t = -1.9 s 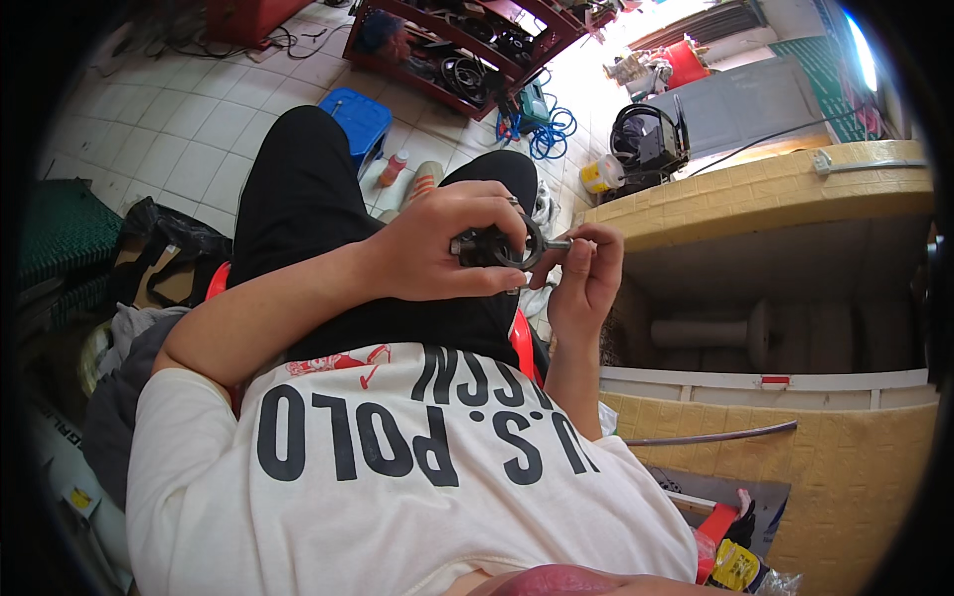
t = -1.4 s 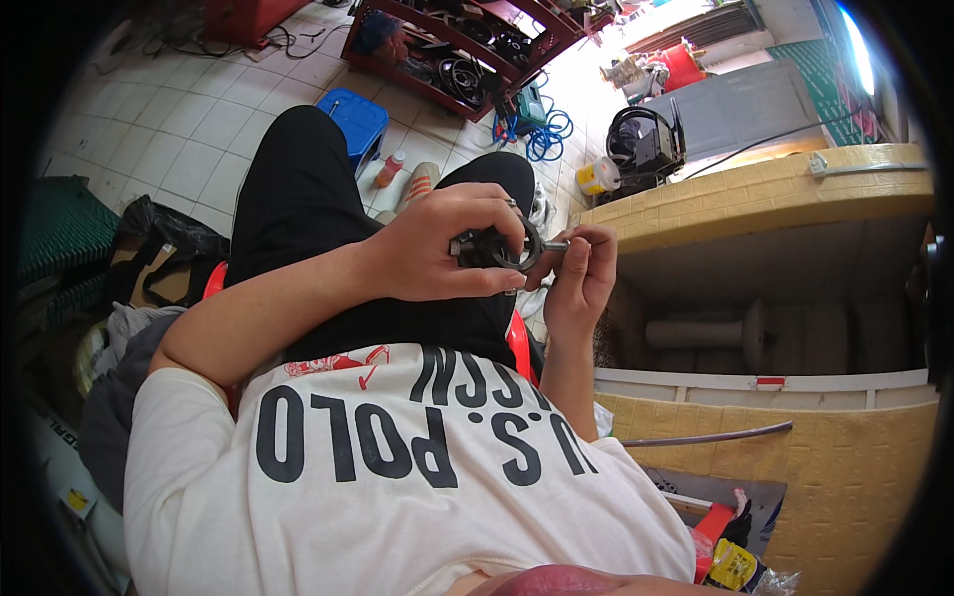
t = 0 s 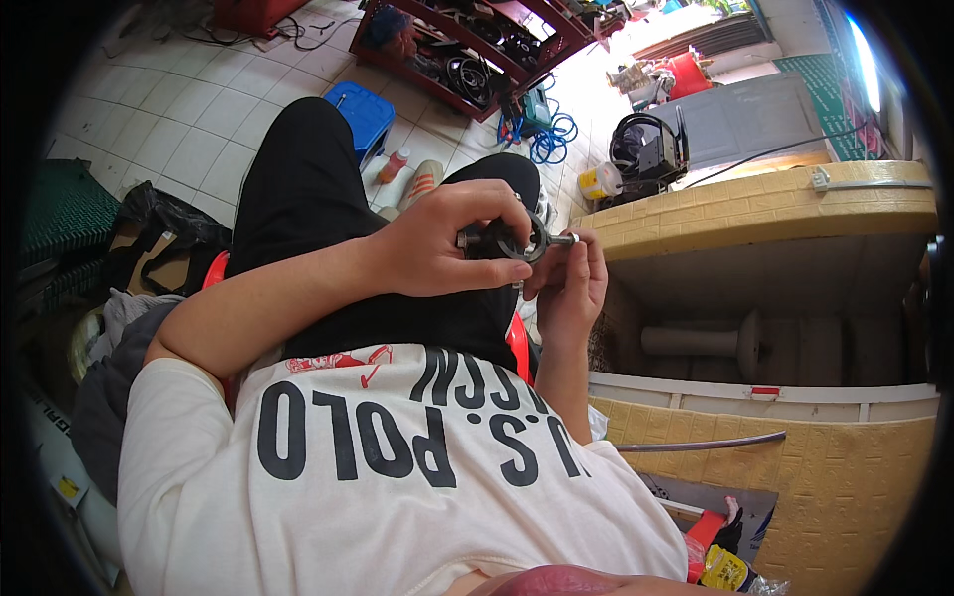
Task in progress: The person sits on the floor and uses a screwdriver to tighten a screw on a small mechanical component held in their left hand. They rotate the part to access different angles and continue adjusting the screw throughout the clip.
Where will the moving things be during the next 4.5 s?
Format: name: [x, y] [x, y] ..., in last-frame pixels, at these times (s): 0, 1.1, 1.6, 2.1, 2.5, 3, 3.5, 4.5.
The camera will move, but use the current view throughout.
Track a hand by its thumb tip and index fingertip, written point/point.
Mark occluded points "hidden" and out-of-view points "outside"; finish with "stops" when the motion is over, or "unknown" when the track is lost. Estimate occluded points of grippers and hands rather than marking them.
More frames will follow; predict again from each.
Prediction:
left hand: [516, 275]/[513, 243] [512, 264]/[513, 236] [510, 264]/[512, 233] [511, 263]/[513, 233] [511, 264]/[512, 234] [511, 264]/[512, 235] [512, 255]/[514, 226] [506, 265]/[514, 234]
right hand: [584, 243]/[563, 236] [529, 242]/[514, 238] [528, 241]/[514, 234] unknown

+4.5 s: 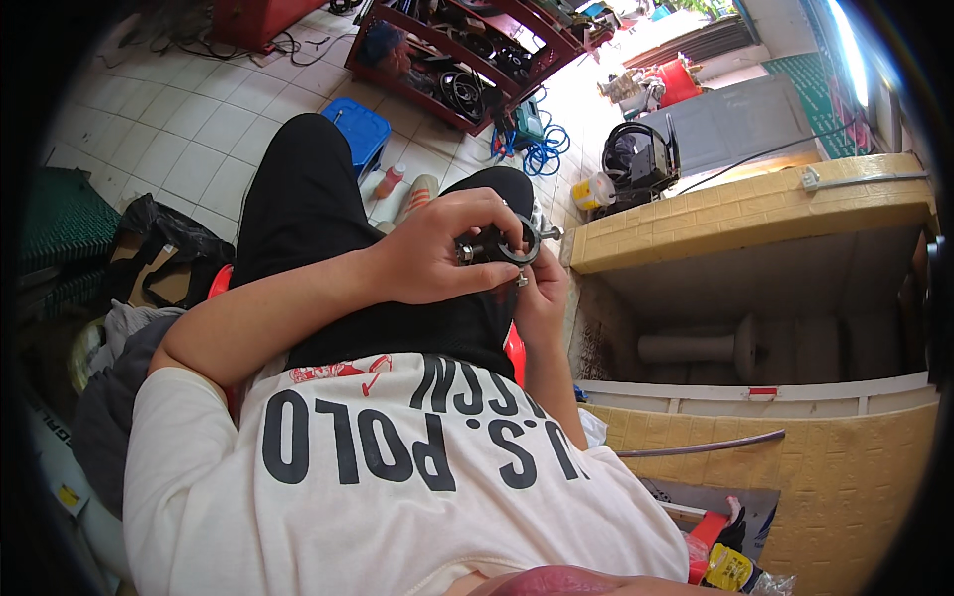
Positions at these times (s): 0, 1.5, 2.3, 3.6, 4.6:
dark metal ring assembly with bolts: [507, 243] [502, 254] [504, 282] stops
left hand: [503, 275]/[509, 246] [499, 286]/[509, 257] [489, 310]/[512, 286] [493, 308]/[524, 274] [495, 308]/[526, 279]
right hand: [516, 255]/[506, 245] [538, 265]/[547, 227] [576, 273]/[563, 258] [568, 274]/[570, 261] [565, 270]/[562, 263]

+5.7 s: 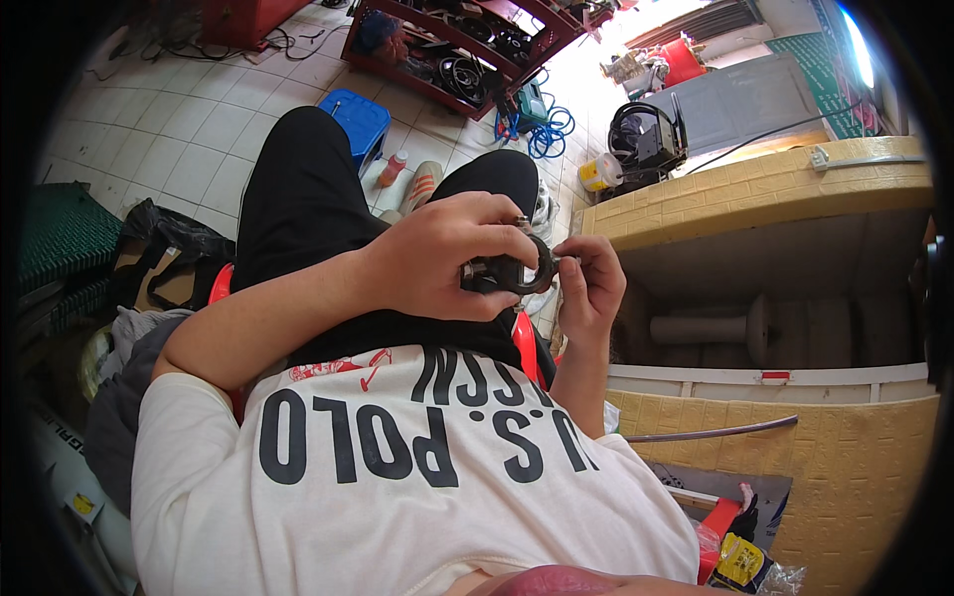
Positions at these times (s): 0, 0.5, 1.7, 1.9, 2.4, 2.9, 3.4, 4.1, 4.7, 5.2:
dark metal ring assembly with bolts: [513, 268] [506, 252] [502, 232] [503, 233] [506, 258] [507, 271] [506, 270] [505, 267] [502, 231] [503, 236]
left hand: [496, 295]/[525, 265] [499, 285]/[520, 249] [501, 262]/[511, 229] [501, 262]/[512, 228] [495, 285]/[521, 254] [494, 293]/[525, 266] [494, 296]/[525, 267] [501, 295]/[526, 263] [493, 260]/[510, 228] [494, 267]/[512, 233]
right hand: [563, 256]/[560, 247] [546, 251]/[544, 238] [512, 254]/[507, 235] [513, 254]/[507, 233] [541, 252]/[550, 222] [563, 259]/[552, 256] [581, 260]/[573, 248] [577, 255]/[568, 248] [516, 254]/[508, 257] [531, 248]/[527, 240]

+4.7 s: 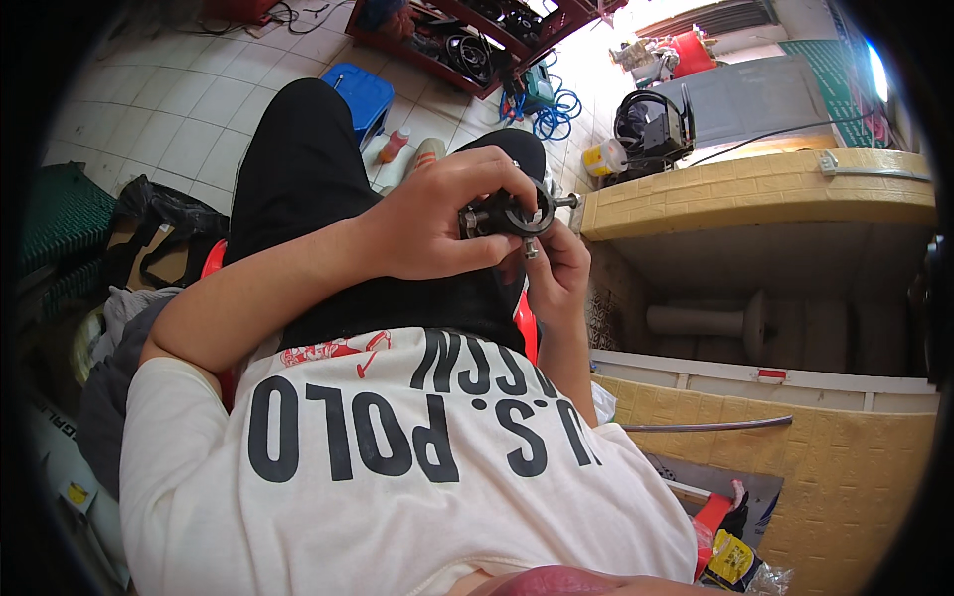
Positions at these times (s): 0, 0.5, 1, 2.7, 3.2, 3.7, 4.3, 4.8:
dark metal ring assembly with bolts: [513, 212] [513, 217] [511, 239] [513, 265] [513, 264] [512, 264] [512, 234] [512, 234]
left hand: [503, 241]/[523, 208] [504, 249]/[525, 214] [496, 264]/[528, 235] [489, 283]/[528, 265] [496, 286]/[536, 264] [489, 281]/[528, 263] [496, 262]/[529, 232] [499, 260]/[528, 230]
right hand: [525, 236]/[516, 239] [541, 231]/[537, 222] [572, 229]/[580, 214] [585, 254]/[576, 247] [581, 246]/[570, 256] [582, 244]/[566, 257] [564, 234]/[548, 244] [542, 237]/[531, 244]

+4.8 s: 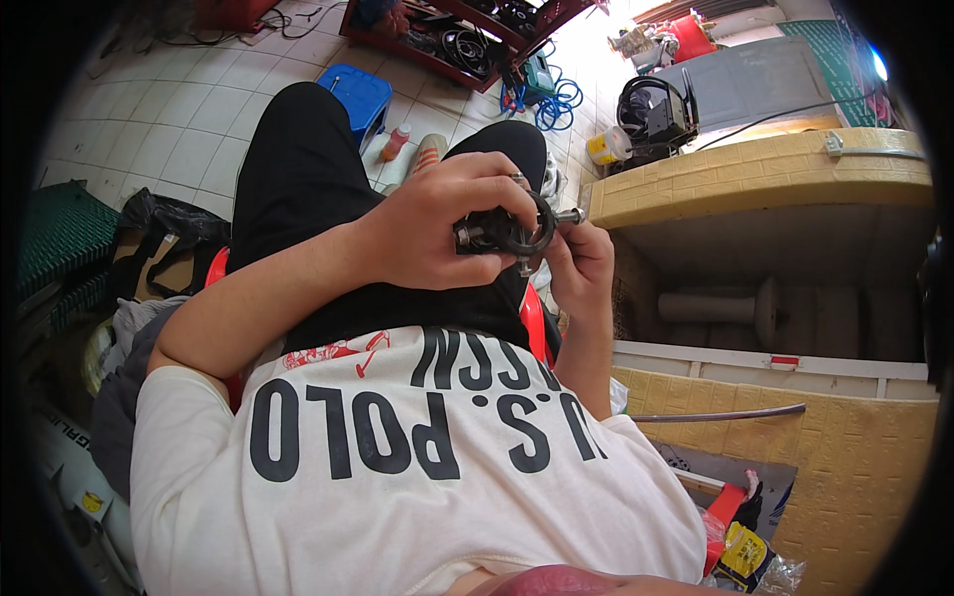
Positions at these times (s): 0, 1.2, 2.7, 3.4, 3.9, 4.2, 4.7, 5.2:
dark metal ring assembly with bolts: [510, 228] [508, 204] [508, 205] [509, 226] [509, 249] stops
left hand: [497, 255]/[524, 223] [496, 233]/[519, 198] [491, 235]/[520, 203] [484, 249]/[523, 222] [483, 265]/[525, 249] [483, 264]/[525, 249] [484, 261]/[530, 243] [484, 268]/[536, 245]
right hand: [542, 230]/[531, 237] [514, 237]/[500, 230] [527, 225]/[526, 213] [565, 231]/[566, 223] [586, 235]/[570, 222] [593, 234]/[575, 220] [580, 226]/[572, 216] [586, 229]/[574, 221]

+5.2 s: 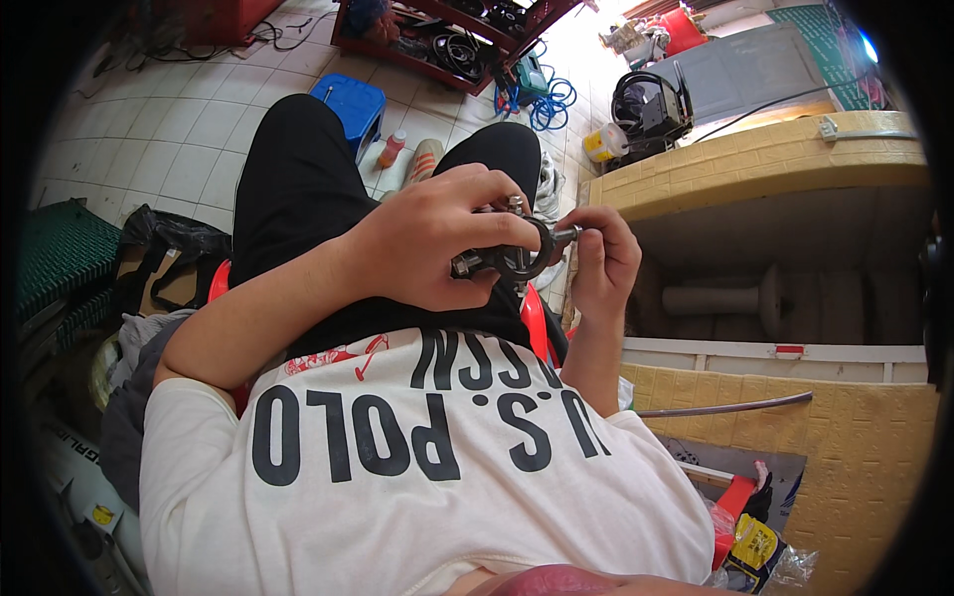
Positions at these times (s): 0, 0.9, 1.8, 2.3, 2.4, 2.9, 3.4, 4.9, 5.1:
dark metal ring assembly with bolts: [508, 250] [508, 250] [505, 249] [503, 245] [503, 245] [504, 241] [501, 226] [491, 212] [494, 221]
left hand: [479, 269]/[529, 245] [480, 269]/[525, 244] [475, 269]/[520, 242] [476, 264]/[521, 233] [477, 264]/[521, 233] [478, 262]/[520, 227] [480, 252]/[516, 213] [471, 242]/[494, 180] [471, 251]/[501, 187]
right hand: [579, 226]/[567, 219] [579, 226]/[573, 216] [572, 225]/[557, 231] [570, 224]/[556, 229] [571, 223]/[556, 229] [565, 223]/[556, 226] [546, 220]/[544, 223] [519, 231]/[524, 216] [539, 224]/[547, 203]

